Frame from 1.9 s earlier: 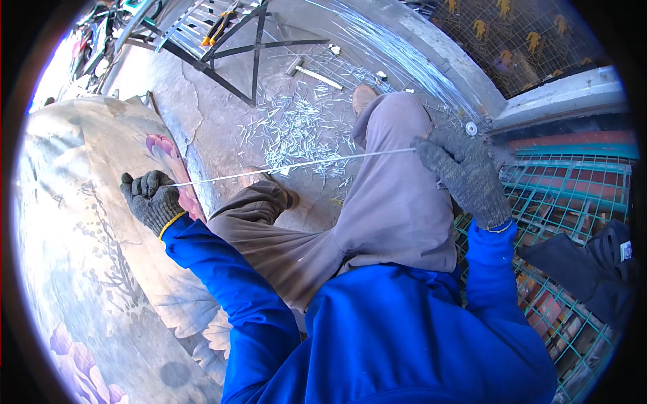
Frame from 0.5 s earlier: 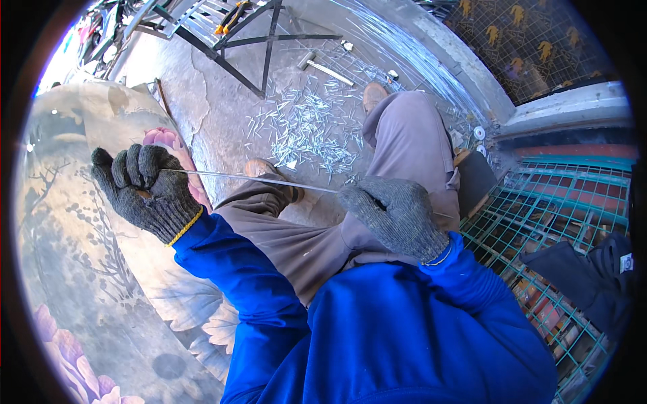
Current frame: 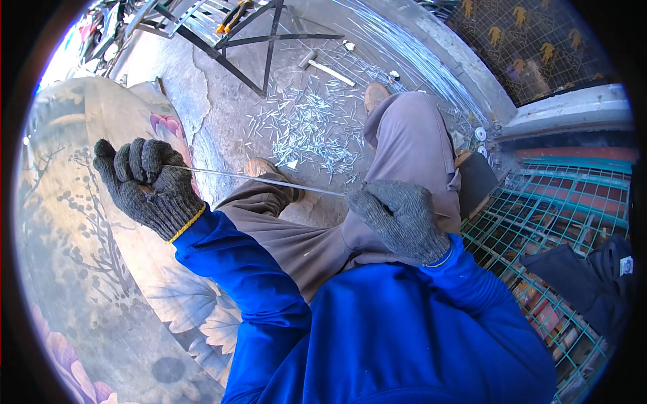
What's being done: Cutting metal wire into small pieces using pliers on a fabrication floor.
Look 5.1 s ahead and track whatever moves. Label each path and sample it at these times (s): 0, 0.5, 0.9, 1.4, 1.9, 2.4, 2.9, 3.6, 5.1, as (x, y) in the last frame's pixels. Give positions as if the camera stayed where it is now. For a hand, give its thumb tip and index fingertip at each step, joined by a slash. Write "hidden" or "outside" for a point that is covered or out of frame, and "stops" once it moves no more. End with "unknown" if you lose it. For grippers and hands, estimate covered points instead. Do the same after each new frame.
long straight metal wire: (295, 186) (295, 187) (296, 187) (290, 190) (282, 182) (282, 186) (285, 184) (273, 176) (256, 179)
left hand: (99, 152)/(122, 188) (100, 145)/(123, 185) (103, 141)/(125, 180) (104, 141)/(120, 174) (82, 164)/(109, 199) (97, 155)/(119, 187) (103, 143)/(123, 171) (95, 166)/(96, 148) (91, 167)/(90, 153)
right hand: (354, 207)/(362, 197) (362, 211)/(356, 197) (365, 214)/(358, 201) (368, 217)/(360, 203) (332, 197)/(332, 182) (321, 201)/(329, 193) (329, 200)/(335, 195) (295, 188)/(306, 183) (279, 186)/(292, 177)

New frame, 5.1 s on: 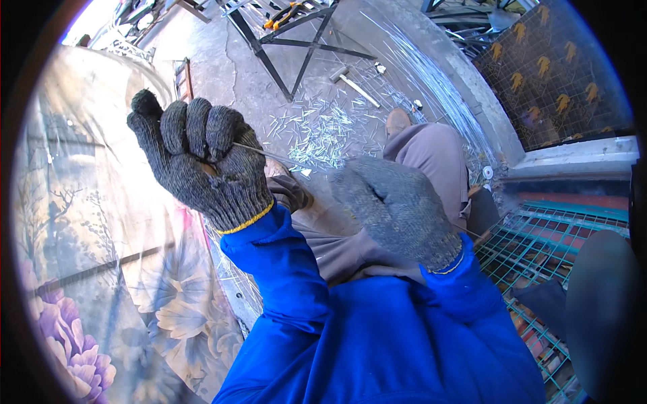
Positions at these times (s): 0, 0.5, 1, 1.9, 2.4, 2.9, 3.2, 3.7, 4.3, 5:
long straight metal wire: (326, 176) (328, 172) (344, 166) (365, 170) (365, 171) (352, 163) (354, 161) (353, 159) (359, 166) (368, 167)
left hand: (137, 118)/(148, 100) (145, 108)/(156, 107) (144, 80)/(171, 70) (151, 77)/(181, 78) (158, 73)/(190, 49) (144, 79)/(173, 78) (169, 65)/(189, 76) (153, 66)/(182, 93) (143, 76)/(181, 96) (171, 61)/(207, 56)
right hand: (338, 187)/(345, 182) (321, 178)/(326, 178) (334, 171)/(340, 170) (354, 181)/(348, 166) (355, 187)/(350, 171) (341, 165)/(335, 159) (335, 159)/(331, 160) (334, 180)/(330, 157) (336, 172)/(340, 165) (346, 181)/(345, 153)

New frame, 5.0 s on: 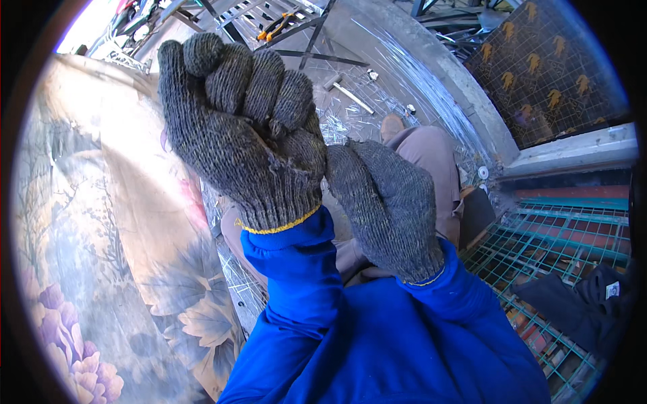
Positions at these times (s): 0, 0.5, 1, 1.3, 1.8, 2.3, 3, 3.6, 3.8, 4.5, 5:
long straight metal wire: (349, 167) (351, 154) (389, 161) (412, 188) (410, 200) (396, 184) stops
left hand: (172, 78)/(203, 74) (183, 73)/(217, 82) (232, 107)/(267, 100) (268, 132)/(284, 134) (280, 145)/(299, 147) (283, 141)/(306, 137) (283, 127)/(308, 128) (283, 115)/(310, 128) (285, 111)/(312, 123) (292, 111)/(319, 115) (295, 139)/(320, 129)
right hand: (333, 182)/(331, 156) (335, 161)/(340, 155) (332, 143)/(341, 141) (326, 164)/(333, 158) (335, 174)/(342, 171) (350, 170)/(357, 165) (346, 161)/(351, 158) (346, 166)/(359, 167) (347, 164)/(361, 166) (352, 164)/(360, 160) (352, 162)/(357, 155)

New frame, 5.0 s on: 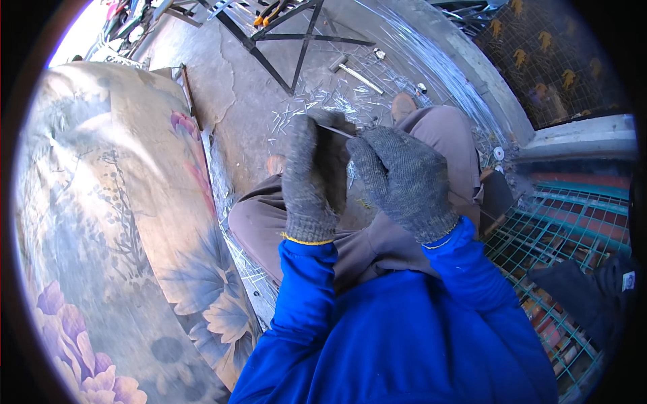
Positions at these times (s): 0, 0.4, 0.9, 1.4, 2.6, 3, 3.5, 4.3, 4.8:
long straight metal wire: (406, 167) (406, 184) (404, 195) (391, 187) (254, 216) (281, 195) (280, 189) (259, 200) (260, 198)
left hand: (294, 128)/(321, 115) (309, 133)/(355, 123) (300, 135)/(332, 153) (288, 134)/(314, 147) (196, 156)/(217, 136) (202, 147)/(221, 131) (224, 137)/(231, 130) (231, 133)/(229, 133) (232, 127)/(233, 126)
right hand: (358, 150)/(364, 141) (347, 162)/(342, 142) (352, 172)/(343, 150) (345, 176)/(338, 157) (371, 281)/(358, 266) (350, 280)/(337, 265) (306, 296)/(289, 284) (282, 325)/(249, 312) (317, 331)/(278, 322)

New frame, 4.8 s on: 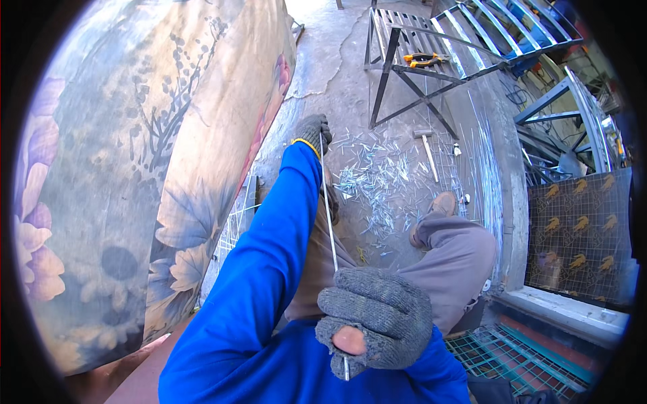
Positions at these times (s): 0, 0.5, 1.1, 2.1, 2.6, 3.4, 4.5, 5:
long straight metal wire: (327, 200) (343, 192) (332, 200) (342, 198) (353, 193) (359, 189) (360, 188) (359, 204)
left hand: (323, 116)/(325, 116) (328, 114)/(325, 116) (327, 117)/(327, 119) (329, 120)/(334, 120) (324, 115)/(327, 120) (316, 116)/(319, 115) (278, 103)/(280, 97) (225, 78)/(238, 71)
right hand: (341, 348)/(330, 328) (341, 348)/(341, 318) (332, 362)/(330, 366) (345, 349)/(349, 324) (353, 354)/(369, 328) (373, 255)/(372, 231) (403, 238)/(411, 219) (390, 248)/(393, 244)

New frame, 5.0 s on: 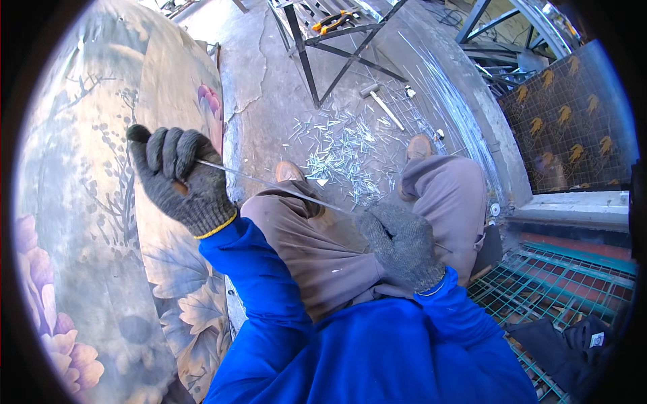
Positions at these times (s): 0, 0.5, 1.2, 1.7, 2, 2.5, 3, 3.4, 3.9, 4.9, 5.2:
long straight metal wire: (301, 196) (302, 230) (300, 246) (304, 244) (286, 216) (323, 187) (314, 180) (311, 184) (308, 197) (295, 223) (293, 229)
left hand: (133, 144)/(136, 134) (64, 205)/(86, 242) (37, 196)/(46, 233) (28, 186)/(41, 241) (61, 135)/(67, 158) (233, 124)/(240, 121) (256, 120)/(263, 123) (260, 118)/(267, 119) (259, 123)/(268, 122) (273, 135)/(274, 136) (270, 139)/(272, 143)
right hand: (363, 223)/(366, 217) (371, 243)/(371, 237) (376, 259)/(371, 254) (376, 256)/(370, 255) (389, 259)/(386, 249) (407, 304)/(403, 259) (373, 322)/(354, 294) (376, 311)/(350, 285) (351, 366)/(346, 362) (341, 383)/(321, 385) (345, 384)/(323, 381)

